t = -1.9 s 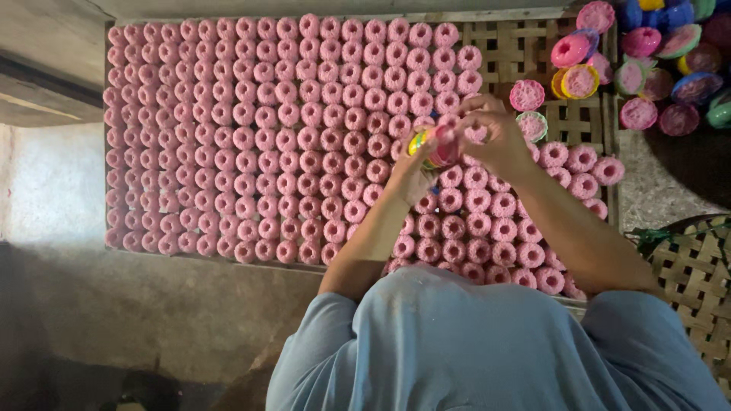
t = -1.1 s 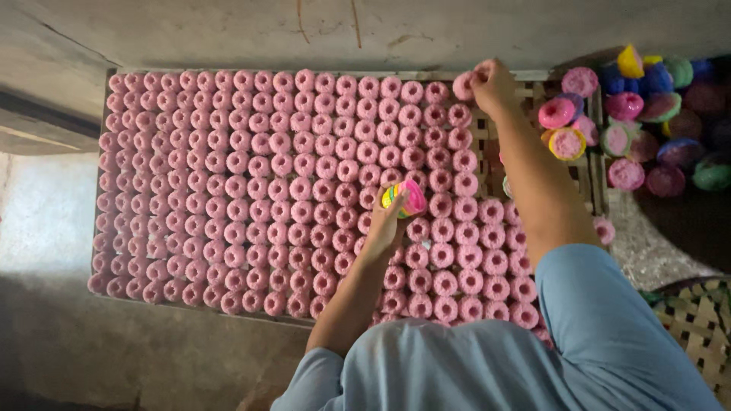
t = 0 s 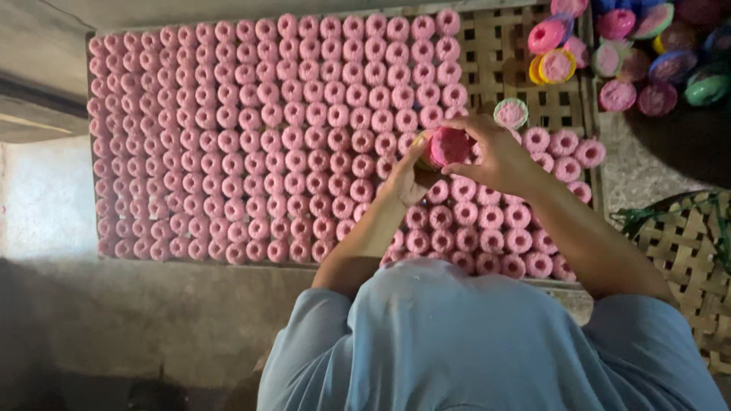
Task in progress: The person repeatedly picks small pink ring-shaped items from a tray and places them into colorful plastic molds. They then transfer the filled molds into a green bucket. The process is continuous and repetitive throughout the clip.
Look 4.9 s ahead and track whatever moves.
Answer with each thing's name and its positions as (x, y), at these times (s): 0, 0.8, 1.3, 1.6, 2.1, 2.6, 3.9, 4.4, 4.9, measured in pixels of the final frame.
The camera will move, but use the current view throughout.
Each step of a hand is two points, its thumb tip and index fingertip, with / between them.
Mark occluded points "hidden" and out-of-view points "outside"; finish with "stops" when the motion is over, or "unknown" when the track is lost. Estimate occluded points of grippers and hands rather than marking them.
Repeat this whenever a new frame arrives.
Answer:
stack of colorful plastic molds: (429, 160) (425, 160) (415, 157) (414, 158) (417, 150) (412, 151) (426, 147) (421, 149) (436, 157)
pink plastic mold: (450, 147) (442, 162) (430, 161) (429, 163) (436, 154) (428, 152) (435, 145) (428, 144) (443, 159)
light green plastic mold: (511, 113) (511, 113) (511, 113) (511, 113) (511, 113) (511, 113) (454, 134) (459, 128) (452, 166)
pink ring-shaped cake: (452, 146) (454, 164) (444, 163) (443, 163) (458, 145) (484, 112) stops
pink ring-shaped cake: (511, 113) (511, 113) (511, 113) (511, 113) (511, 113) (511, 113) hidden (458, 127) (458, 162)
left hand: (418, 145)/(436, 134) (437, 161)/(431, 147) (427, 157)/(417, 148) (429, 161)/(417, 149) (438, 157)/(412, 137) (432, 157)/(405, 139) (424, 143)/(411, 135) (415, 143)/(412, 137) (438, 155)/(443, 141)
right hand: (449, 173)/(448, 125) (452, 182)/(452, 165) (447, 175)/(445, 163) (438, 176)/(440, 168) (465, 137)/(460, 132) (481, 106)/(487, 96) (458, 146)/(463, 106) (459, 140)/(462, 111) (462, 173)/(465, 151)

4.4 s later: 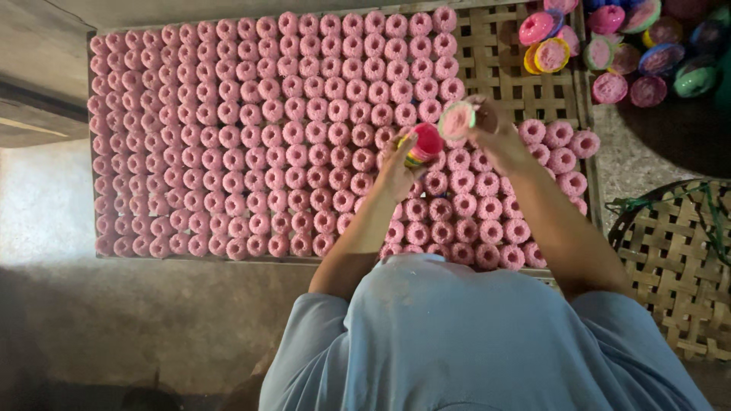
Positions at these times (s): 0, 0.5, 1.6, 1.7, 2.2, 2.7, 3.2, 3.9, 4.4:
stack of colorful plastic molds: (419, 145) (435, 152) (421, 146) (414, 148) (427, 133) outside hidden hidden hidden
pink plastic mold: (426, 140) (442, 153) (429, 146) (421, 149) (439, 134) hidden hidden hidden hidden
light green plastic mold: (458, 120) (455, 157) (447, 138) (438, 140) (484, 131) outside hidden hidden hidden
pink plastic mold: hidden hidden hidden hidden hidden hidden hidden (535, 85) (462, 145)
yellow plastic mold: (552, 55) (552, 55) (552, 55) (552, 55) (552, 55) (552, 55) (552, 55) (517, 86) (503, 93)
orange-yellow plastic mold: (531, 59) (531, 59) (531, 59) (531, 59) (531, 59) (531, 59) (531, 59) (547, 88) (514, 139)
pink ring-shaped cake: (457, 120) (458, 152) (487, 81) (479, 85) stops
left hand: (413, 139)/(410, 134) (437, 149)/(442, 137) (428, 147)/(413, 135) (419, 147)/(405, 136) (438, 139)/(404, 106) (446, 160)/(428, 132) (450, 151)/(433, 130) (453, 142)/(451, 126) (442, 132)/(458, 119)
right hand: (457, 134)/(459, 107) (461, 165)/(464, 143) (484, 70)/(495, 57) (473, 76)/(482, 63) (441, 130)/(446, 101) outside (506, 74)/(537, 1) (531, 60)/(538, 60) (492, 149)/(491, 134)

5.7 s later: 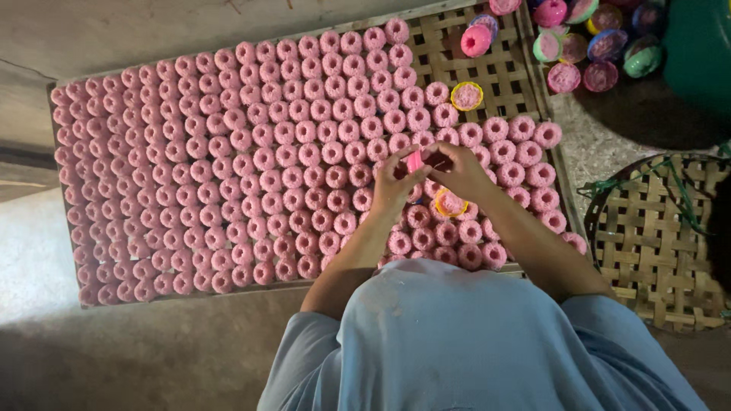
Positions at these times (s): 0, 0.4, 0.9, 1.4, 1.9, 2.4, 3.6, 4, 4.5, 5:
pink plastic mold: (413, 162) (399, 153) (390, 146) (391, 154) (415, 159) (404, 150) (368, 158) (395, 168) (398, 171) (419, 163)
yellow plastic mold: (466, 96) (466, 96) (466, 96) (456, 102) (422, 142) (413, 153) (377, 150) (401, 160) (405, 165) (422, 162)
orange-yellow plastic mold: (450, 202) (450, 202) (450, 202) (450, 202) (450, 202) (450, 202) (450, 202) (444, 203) (441, 210) (436, 155)
pink ring-shaped cake: (425, 161) (418, 148) (433, 66) (429, 73) stops
pink ring-shaped cake: (466, 96) (466, 96) (454, 110) (441, 125) (427, 142) (427, 149) (423, 52) stops
pink ring-shaped cake: (450, 202) (450, 202) (450, 202) (450, 202) (450, 202) (450, 202) (450, 202) (448, 191) (446, 174) (443, 154)
left hand: (427, 170)/(417, 150) (414, 164)/(395, 144) (409, 152)/(385, 133) (394, 149)/(387, 138) (403, 137)/(432, 133) (412, 147)/(414, 137) (366, 148)/(364, 144) (390, 150)/(396, 146) (394, 154)/(398, 150) (424, 153)/(439, 139)
right hand: (427, 170)/(429, 161) (430, 144)/(418, 143) (435, 55)/(439, 45) (439, 85)/(452, 54) (425, 166)/(425, 120) (436, 147)/(437, 139) (425, 66)/(423, 44) (452, 222)/(441, 189) (442, 220)/(431, 186) (434, 177)/(441, 138)

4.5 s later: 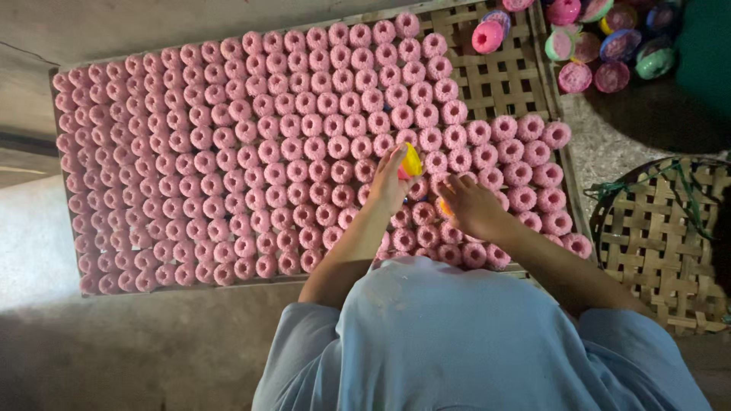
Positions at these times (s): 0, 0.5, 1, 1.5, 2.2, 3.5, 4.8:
pink plastic mold: (403, 167) (426, 159) (413, 148) (411, 146) (387, 158) hidden (418, 171)
yellow plastic mold: (411, 161) (432, 159) (423, 151) (420, 150) (396, 157) (413, 152) (427, 170)
orange-yellow plastic mold: (447, 208) (447, 151) (432, 149) (428, 147) (402, 152) (417, 158) (435, 172)
blue plastic mold: (497, 23) (497, 23) (497, 23) (497, 23) (497, 23) (429, 159) (441, 171)
pink plastic mold: (487, 38) (487, 38) (487, 38) (487, 38) (487, 38) (444, 156) (462, 179)
pink ring-shaped cake: (454, 171) (453, 151) (442, 148) (437, 141) (446, 26) (429, 23) (429, 23)
left hand: (400, 150)/(404, 146) (432, 149)/(447, 135) (432, 150)/(431, 133) (425, 146)/(423, 132) (401, 154)/(397, 142) (418, 147)/(434, 142) (445, 186)/(442, 157)
right hand: (447, 218)/(437, 183) (442, 173)/(451, 134) (443, 147)/(446, 143) (439, 151)/(445, 140) (443, 17)/(452, 4) (447, 176)/(438, 141) (445, 182)/(451, 168)

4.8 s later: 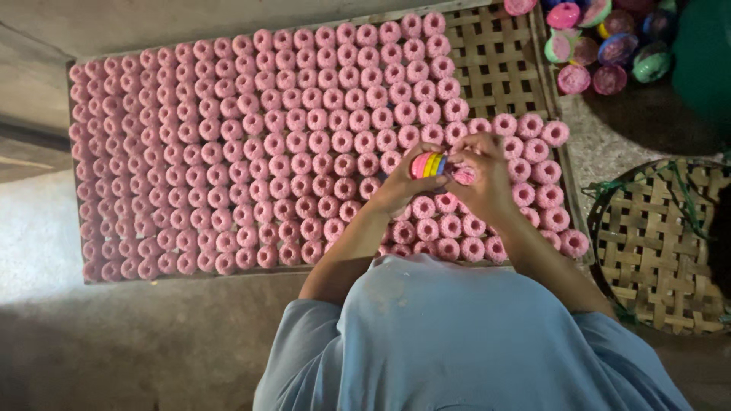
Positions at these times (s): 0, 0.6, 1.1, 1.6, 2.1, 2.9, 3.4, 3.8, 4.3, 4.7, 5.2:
pink plastic mold: (419, 167) (421, 161) (395, 159) (387, 162) (424, 167) (415, 161) (405, 161) (401, 160) (417, 148) (428, 150) (422, 150)
yellow plastic mold: (428, 166) (430, 161) (403, 158) (393, 162) (430, 167) (422, 159) (412, 161) (407, 159) (421, 151) (433, 150) (426, 150)
orange-yellow plastic mold: (435, 164) (436, 161) (408, 159) (398, 163) (435, 167) (427, 158) (416, 161) (411, 160) (426, 150) (436, 150) (430, 150)
blue plastic mold: (442, 164) (448, 163) (419, 158) (408, 162) (441, 167) (436, 157) (424, 160) (419, 157) (431, 143) (442, 149) (437, 149)
pink plastic mold: (463, 175) (460, 190) (460, 190) (452, 191) (459, 171) (447, 160) (432, 163) (427, 159) (438, 139) (445, 150) (441, 149)
light green plastic mold: (559, 48) (559, 48) (559, 48) (559, 48) (559, 48) (559, 48) (559, 48) (556, 46) (483, 87) (456, 149) (451, 151)
pink ring-shaped cake: (451, 162) (463, 158) (480, 106) stops
pink ring-shaped cake: hidden (460, 188) (460, 188) (461, 181) (461, 171) (470, 160) (509, 102) stops
pink ring-shaped cake: (560, 47) (560, 47) (560, 47) (560, 47) (560, 47) (560, 47) (560, 47) (531, 75) (493, 114) (459, 149) (460, 150)
left hand: (445, 181)/(443, 153) (444, 171)/(439, 149) (416, 162)/(408, 143) (399, 159)/(390, 148) (444, 173)/(445, 153) (443, 167)/(432, 151) (429, 168)/(410, 143) (421, 166)/(409, 146) (424, 143)/(422, 130) (443, 155)/(446, 138) (443, 158)/(438, 138)
right hand: (445, 178)/(452, 164) (460, 162)/(461, 152) (474, 96)/(479, 88) (470, 194)/(443, 173) (453, 199)/(452, 149) (479, 161)/(473, 149) (503, 93)/(511, 84) (525, 60)/(554, 24) (479, 106)/(479, 79) (468, 157)/(462, 138) (474, 148)/(476, 141)

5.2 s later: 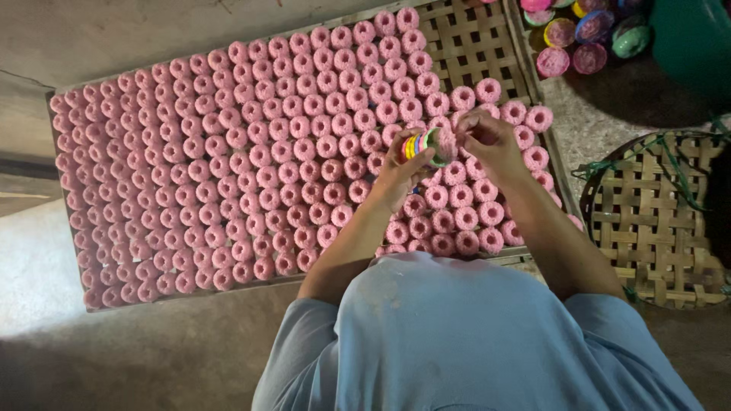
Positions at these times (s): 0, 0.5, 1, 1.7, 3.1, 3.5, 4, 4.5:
blue plastic mold: (594, 27) (594, 27) (594, 27) (594, 27) (579, 30) (570, 49) (479, 150) (448, 162)
pink ring-shaped cake: (444, 144) (455, 151) (485, 120) (514, 89) (509, 86) stops
pink ring-shaped cake: hidden hidden hidden hidden (572, 28) (561, 49) (474, 148) (458, 149)
left hand: (429, 153)/(422, 133) (446, 161)/(433, 141) (443, 160)/(426, 139) (433, 159)/(415, 140) (463, 193)/(441, 167) (485, 172)/(471, 153) (454, 132)/(472, 118) (438, 149)/(444, 140)
right hand: (458, 140)/(459, 134) (450, 163)/(450, 154) (484, 121)/(484, 107) (513, 77)/(516, 71) (547, 31)/outside (567, 38)/(573, 29) (487, 136)/(483, 127) (462, 154)/(460, 149)

